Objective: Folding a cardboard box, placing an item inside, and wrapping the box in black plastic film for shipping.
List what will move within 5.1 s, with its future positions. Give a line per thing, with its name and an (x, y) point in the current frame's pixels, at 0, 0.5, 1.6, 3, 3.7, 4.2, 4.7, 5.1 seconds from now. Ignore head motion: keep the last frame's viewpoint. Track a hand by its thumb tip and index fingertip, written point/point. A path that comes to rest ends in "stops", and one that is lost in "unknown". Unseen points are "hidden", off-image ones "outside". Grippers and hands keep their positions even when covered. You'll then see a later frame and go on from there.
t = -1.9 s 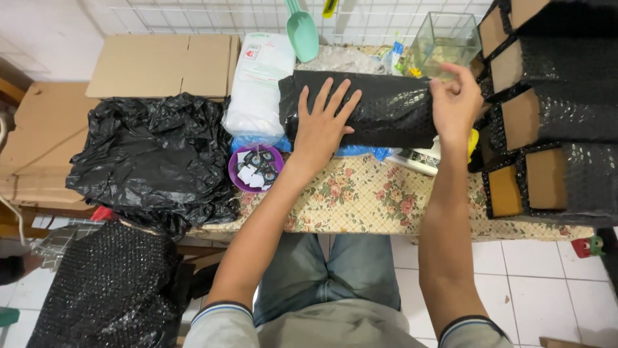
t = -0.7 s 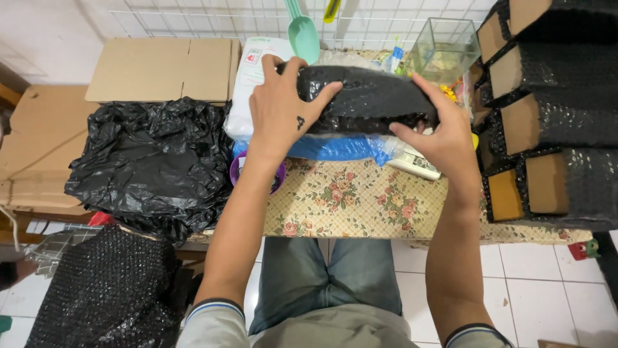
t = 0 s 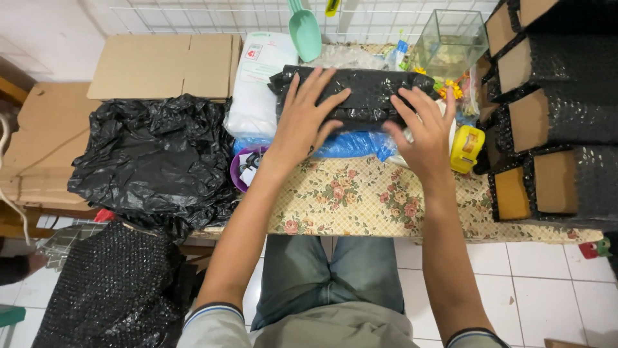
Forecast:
box wrapped in black plastic: (353, 98) (356, 93) (371, 90) (355, 94) stops
left hand: (342, 121)/(351, 92) (317, 119)/(336, 83) (347, 132)/(308, 60) (437, 151)/(448, 141) (478, 144)/(481, 135) (484, 145)/(490, 135) (489, 146)/(498, 138) (481, 151)/(489, 140)
right hand: (383, 122)/(391, 97) (371, 126)/(385, 86) (405, 131)/(436, 25) (481, 138)/(480, 133) (475, 157)/(471, 158) (473, 156)/(473, 156) (475, 162)/(484, 161) (469, 167)/(480, 169)

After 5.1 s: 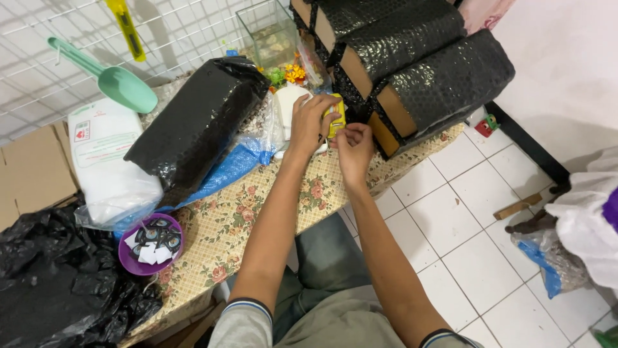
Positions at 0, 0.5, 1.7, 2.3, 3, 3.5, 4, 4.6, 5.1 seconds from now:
left hand: (341, 113)/(341, 100) (338, 109)/(339, 102) (324, 115)/(338, 99) (171, 122)/(146, 94) (171, 133)/(131, 115) (162, 136)/(128, 123) (160, 143)/(108, 138) (191, 163)/(128, 172) (210, 164)/(119, 145)
right hand: (339, 131)/(349, 127) (340, 128)/(351, 125) (343, 133)/(354, 119) (211, 107)/(210, 85) (190, 124)/(191, 106) (183, 131)/(185, 106) (201, 111)/(200, 112) (223, 92)/(236, 63) (216, 89)/(228, 58)

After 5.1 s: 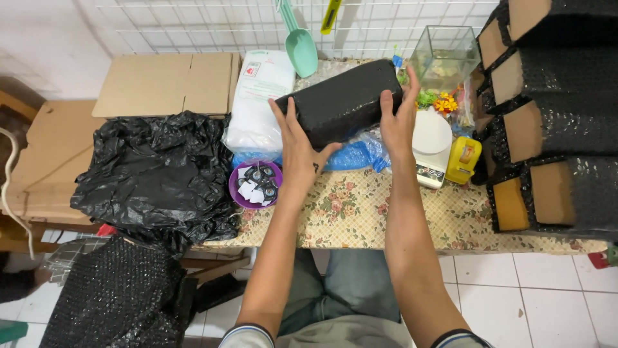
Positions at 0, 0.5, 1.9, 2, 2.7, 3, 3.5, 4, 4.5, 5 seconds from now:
box wrapped in black plastic: (342, 103) (347, 99) (342, 120) (340, 118) (344, 104) (348, 103) stops
left hand: (340, 145)/(288, 94) (335, 141)/(293, 79) (315, 129)/(280, 140) (324, 126)/(282, 117) (352, 114)/(351, 109) (352, 114)/(348, 111) (344, 109)/(345, 108) (339, 109)/(341, 112) (339, 111)/(343, 103) (326, 114)/(343, 97)
right hand: (387, 85)/(411, 63) (346, 130)/(409, 66) (369, 94)/(421, 67) (367, 92)/(422, 68) (386, 91)/(435, 69) (371, 98)/(368, 101) (357, 99)/(351, 106) (346, 104)/(346, 108) (348, 105)/(347, 108) (385, 93)/(383, 95)

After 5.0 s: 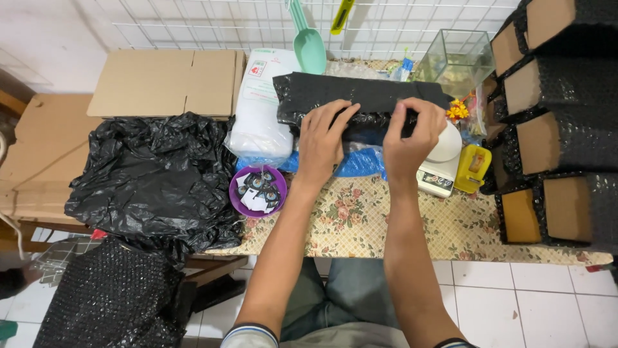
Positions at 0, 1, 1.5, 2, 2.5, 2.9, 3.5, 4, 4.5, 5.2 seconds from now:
box wrapped in black plastic: (359, 107) (363, 106) (362, 105) (363, 106) (362, 107) (362, 107) (358, 104) (369, 97) (414, 128) (522, 141)
left hand: (339, 122)/(357, 106) (364, 117)/(364, 117) (356, 121)/(358, 120) (354, 122)/(361, 120) (354, 123)/(359, 122) (354, 121)/(358, 116) (352, 114)/(335, 88) (358, 104)/(315, 77) (369, 173)/(338, 94) (423, 150)/(415, 120)
right hand: (403, 104)/(401, 106) (372, 104)/(377, 107) (374, 112)/(378, 120) (373, 112)/(379, 120) (373, 117)/(381, 101) (368, 113)/(377, 108) (383, 134)/(411, 90) (394, 127)/(433, 90) (458, 143)/(507, 116) (580, 183)/outside

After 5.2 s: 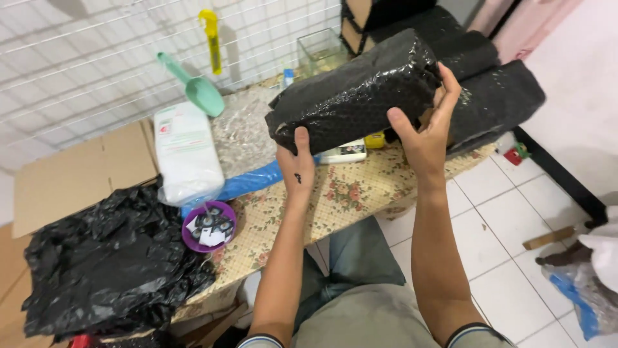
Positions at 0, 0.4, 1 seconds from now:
box wrapped in black plastic: (355, 95) (421, 100) (445, 19)
left hand: (301, 130)/(292, 112) (341, 130)/(337, 110) (386, 42)/(375, 40)
right hand: (394, 105)/(436, 66) (474, 104)/(517, 84) outside/(528, 1)

